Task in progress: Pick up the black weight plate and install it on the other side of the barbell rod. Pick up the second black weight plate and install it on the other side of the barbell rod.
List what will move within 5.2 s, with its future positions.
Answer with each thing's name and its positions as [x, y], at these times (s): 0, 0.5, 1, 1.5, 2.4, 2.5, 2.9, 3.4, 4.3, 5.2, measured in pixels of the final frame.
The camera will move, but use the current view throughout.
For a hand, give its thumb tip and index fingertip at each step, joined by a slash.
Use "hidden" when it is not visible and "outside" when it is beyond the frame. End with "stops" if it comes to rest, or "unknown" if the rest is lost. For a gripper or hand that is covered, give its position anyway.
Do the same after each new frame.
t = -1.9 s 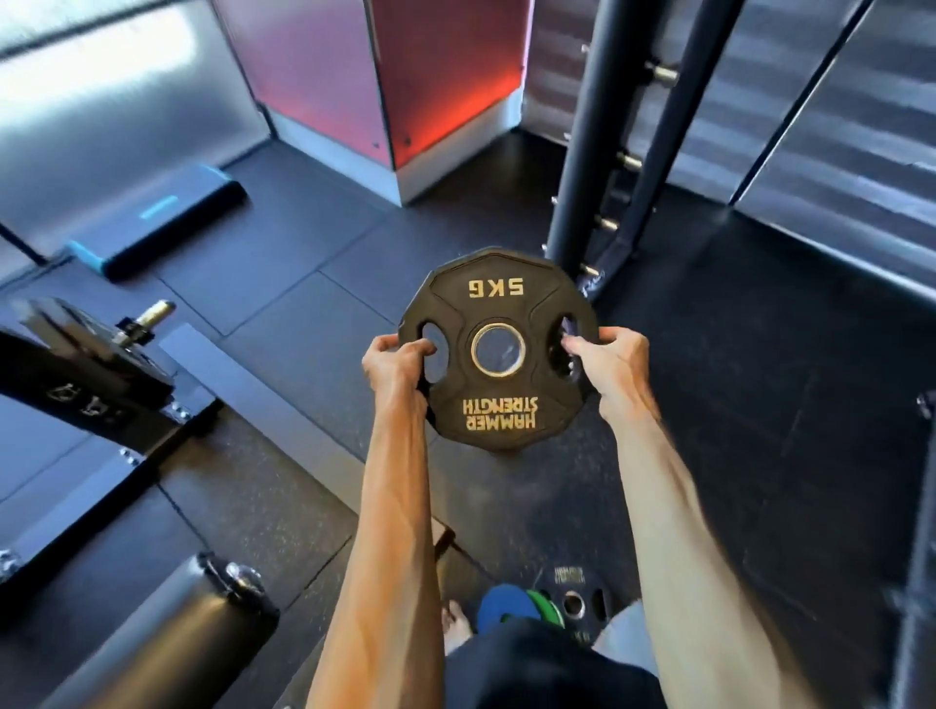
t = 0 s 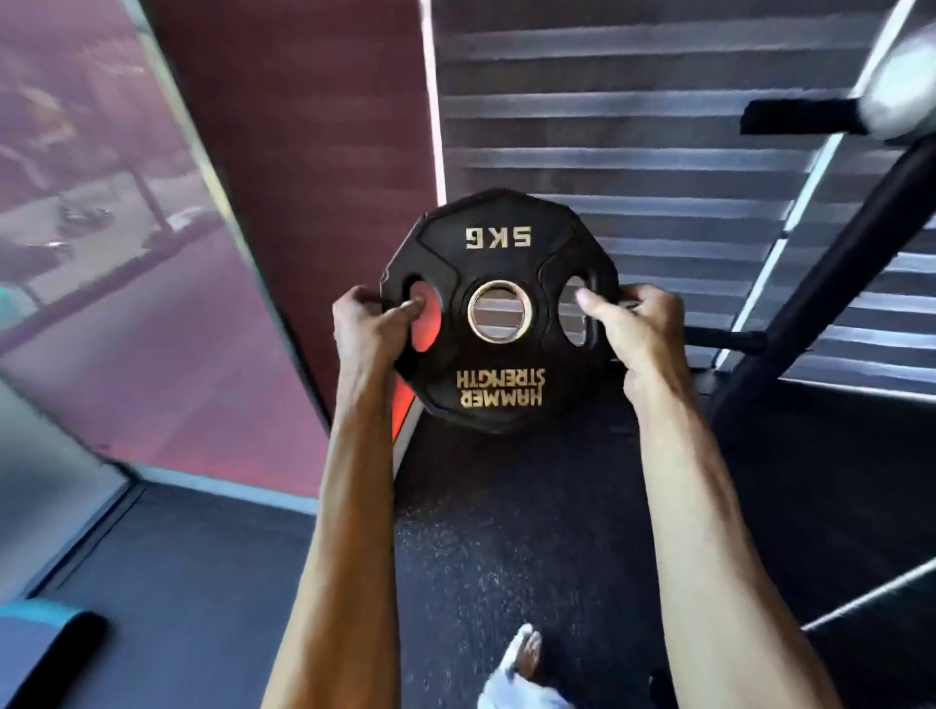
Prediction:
black 5 kg Hammer Strength plate: [499, 311] [581, 208] [664, 157] [752, 123] [781, 124] [784, 126] [834, 123] [903, 120] [924, 126] hidden
left hand: [433, 292]/[404, 294] [531, 194]/[520, 193] [617, 133]/[613, 132] [703, 89]/[706, 88] [734, 93]/[738, 93] [740, 95]/[745, 93] [784, 99]/[789, 99] [842, 101]/[846, 99] [712, 258]/[707, 260] outside
right hand: [575, 287]/[587, 296] [638, 190]/[646, 195] [705, 133]/[712, 138] [777, 91]/[786, 102] [800, 106]/[812, 112] [797, 110]/[811, 114] [841, 111]/[855, 108] [924, 108]/[934, 103] [788, 294]/[798, 312] outside

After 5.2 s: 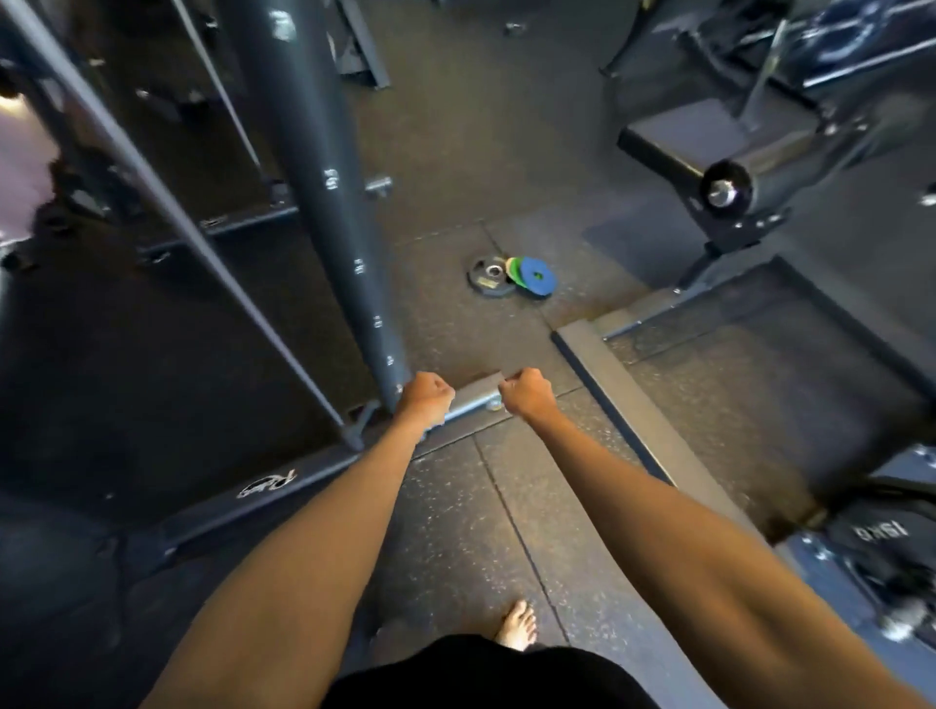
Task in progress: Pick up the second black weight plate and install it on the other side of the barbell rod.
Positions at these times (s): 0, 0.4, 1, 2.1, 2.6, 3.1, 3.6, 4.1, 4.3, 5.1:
black 5 kg Hammer Strength plate: [493, 275] [493, 275] [493, 275] [493, 275] [492, 273] [491, 270] [491, 257] [481, 231] [479, 208] [480, 201]
left hand: [446, 394]/[447, 406] [519, 323]/[518, 331] [509, 209]/[507, 218] [484, 253]/[482, 258] [475, 265]/[465, 262] [471, 264]/[465, 259] [488, 244]/[481, 249] [469, 221]/[468, 221] [466, 198]/[465, 197] [494, 236]/[499, 233]
right hand: [507, 384]/[511, 389] [569, 327]/[571, 339] [540, 207]/[541, 211] [505, 268]/[504, 272] [505, 286]/[504, 301] [504, 286]/[503, 299] [500, 272]/[498, 282] [498, 244]/[493, 254] [497, 222]/[494, 226] [459, 175]/[476, 182]

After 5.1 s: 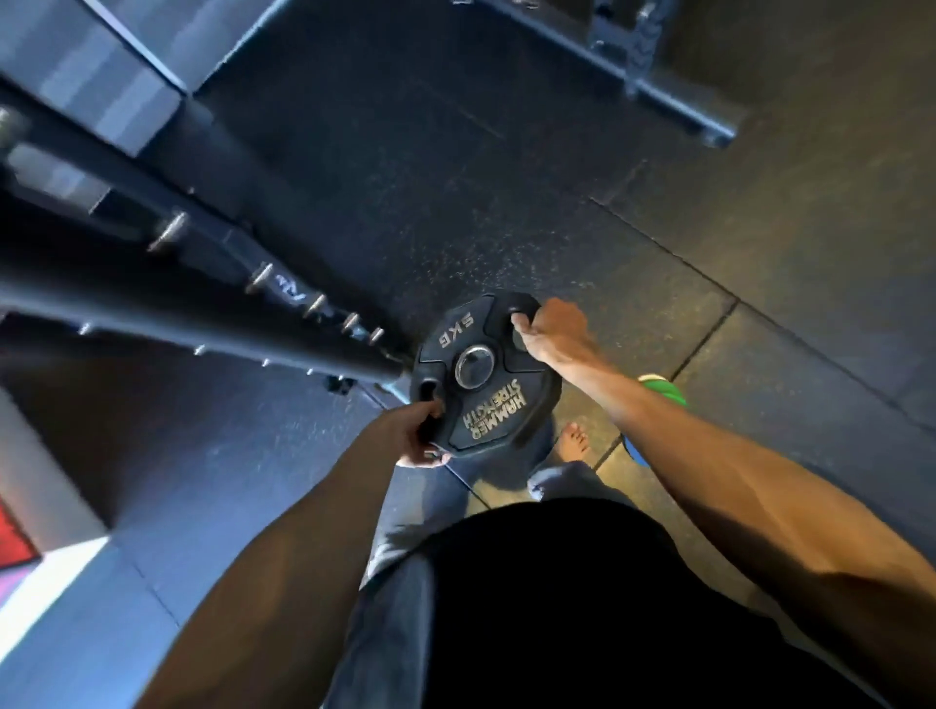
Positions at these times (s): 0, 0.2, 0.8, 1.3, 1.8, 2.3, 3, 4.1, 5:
black 5 kg Hammer Strength plate: [480, 371] [389, 433] outside outside outside outside outside outside outside
left hand: [443, 418]/[449, 423] [360, 489]/[368, 490] [23, 659]/[21, 652] outside outside outside outside outside outside
right hand: [517, 312]/[539, 340] [405, 378]/[433, 389] outside outside outside outside outside outside outside

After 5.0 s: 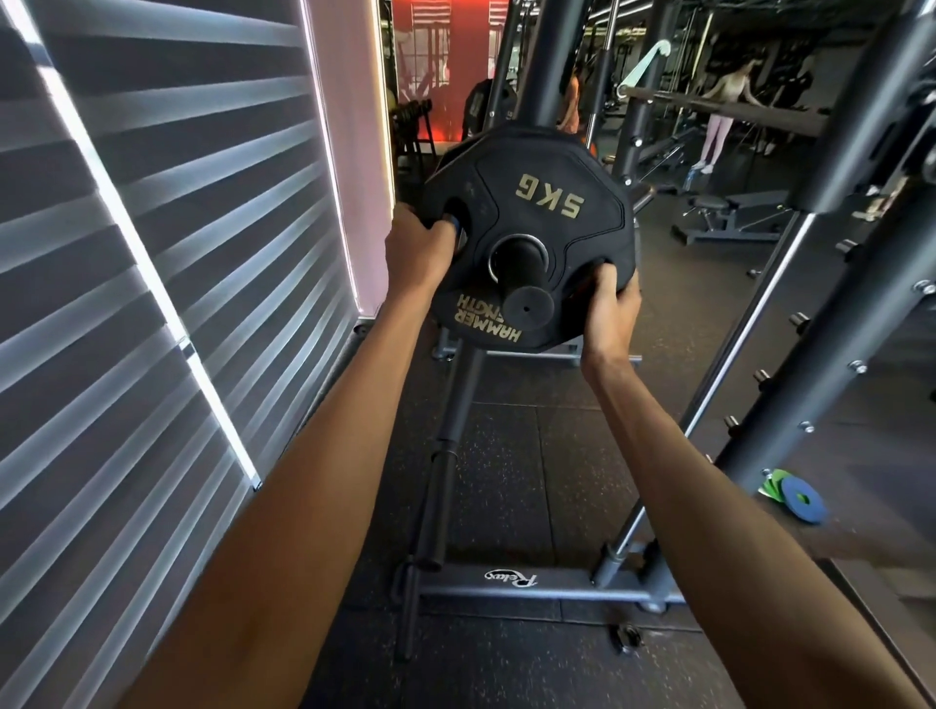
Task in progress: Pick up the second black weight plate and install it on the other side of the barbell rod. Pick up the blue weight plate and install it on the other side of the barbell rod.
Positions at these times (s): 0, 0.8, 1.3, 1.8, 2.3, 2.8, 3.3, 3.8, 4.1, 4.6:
black 5 kg Hammer Strength plate: [524, 249] [507, 276] stops
left hand: [449, 227]/[429, 213] [580, 518]/[576, 535] [842, 677]/[847, 693] outside/[928, 672] [923, 481]/[930, 484] [930, 443]/outside [884, 439]/[889, 446] [797, 475]/[798, 480] [778, 479]/[769, 480] [782, 475]/[764, 472]
right hand: [599, 264]/[598, 254] [653, 566]/[654, 577] outside outside outside outside [919, 460]/[918, 468] [819, 489]/[821, 489] [793, 510]/[801, 503] [795, 507]/[809, 503]

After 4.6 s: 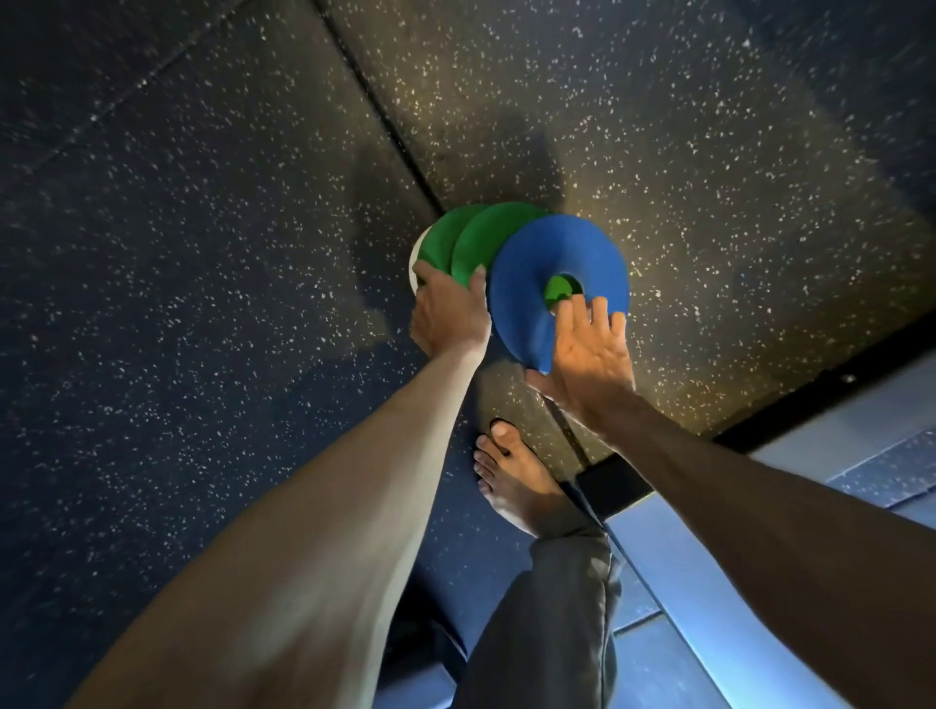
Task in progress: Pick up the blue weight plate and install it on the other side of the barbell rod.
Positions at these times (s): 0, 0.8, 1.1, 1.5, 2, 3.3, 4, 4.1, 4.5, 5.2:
small blue Rogue plate: [560, 292] [632, 375] [779, 676] hidden hidden hidden hidden hidden hidden hidden
small green Rogue plate: [497, 251] [474, 364] [464, 494] hidden hidden hidden hidden hidden hidden outside
left hand: [481, 267]/[430, 271] [475, 376]/[439, 365] [477, 576]/[464, 561] unknown
right hand: [526, 375]/[568, 329] [610, 381]/[635, 351] outside/[771, 607] unknown

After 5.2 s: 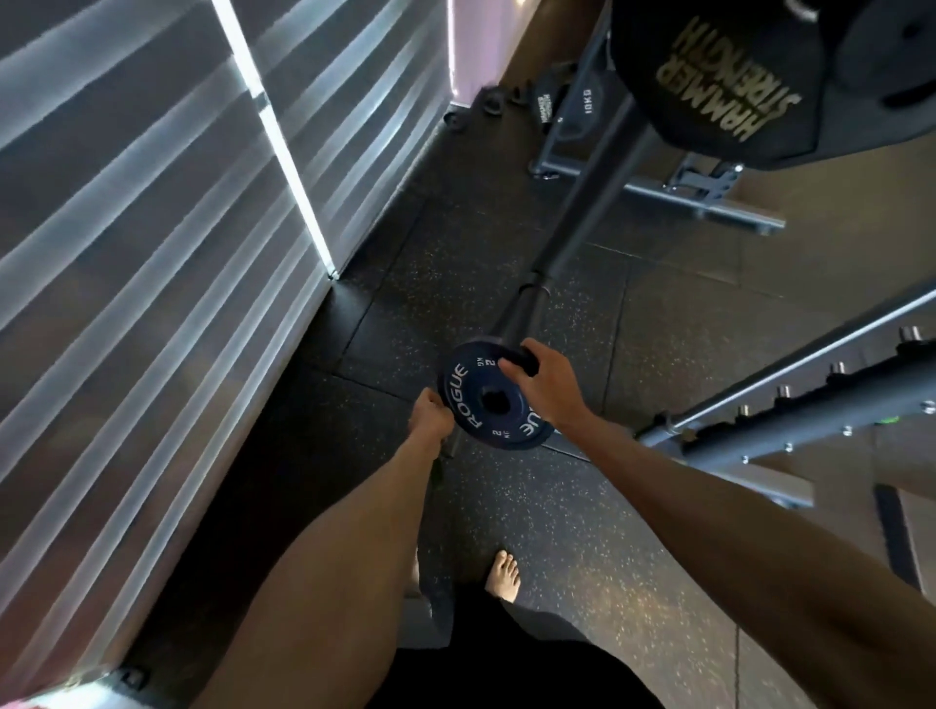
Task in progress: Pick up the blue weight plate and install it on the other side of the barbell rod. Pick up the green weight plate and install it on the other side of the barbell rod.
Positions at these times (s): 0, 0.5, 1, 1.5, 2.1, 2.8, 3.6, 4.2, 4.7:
small blue Rogue plate: [496, 396] [487, 375] [521, 309] [531, 308] [531, 308] [531, 308] [531, 308] hidden hidden
small green Rogue plate: [439, 471] [446, 446] [453, 414] [471, 427] [497, 399] [521, 327] [552, 354] hidden hidden
left hand: [443, 409]/[446, 408] [447, 403]/[459, 398] [440, 371]/[439, 375] [449, 391]/[452, 403] [455, 385]/[462, 402] [478, 306]/[479, 320] [727, 564]/[718, 549] outside outside
right hand: [500, 363]/[517, 369] [501, 367]/[511, 363] [531, 293]/[549, 280] [509, 479]/[511, 446] [535, 418]/[541, 421] [559, 342]/[561, 351] [794, 641]/[783, 630] outside outside

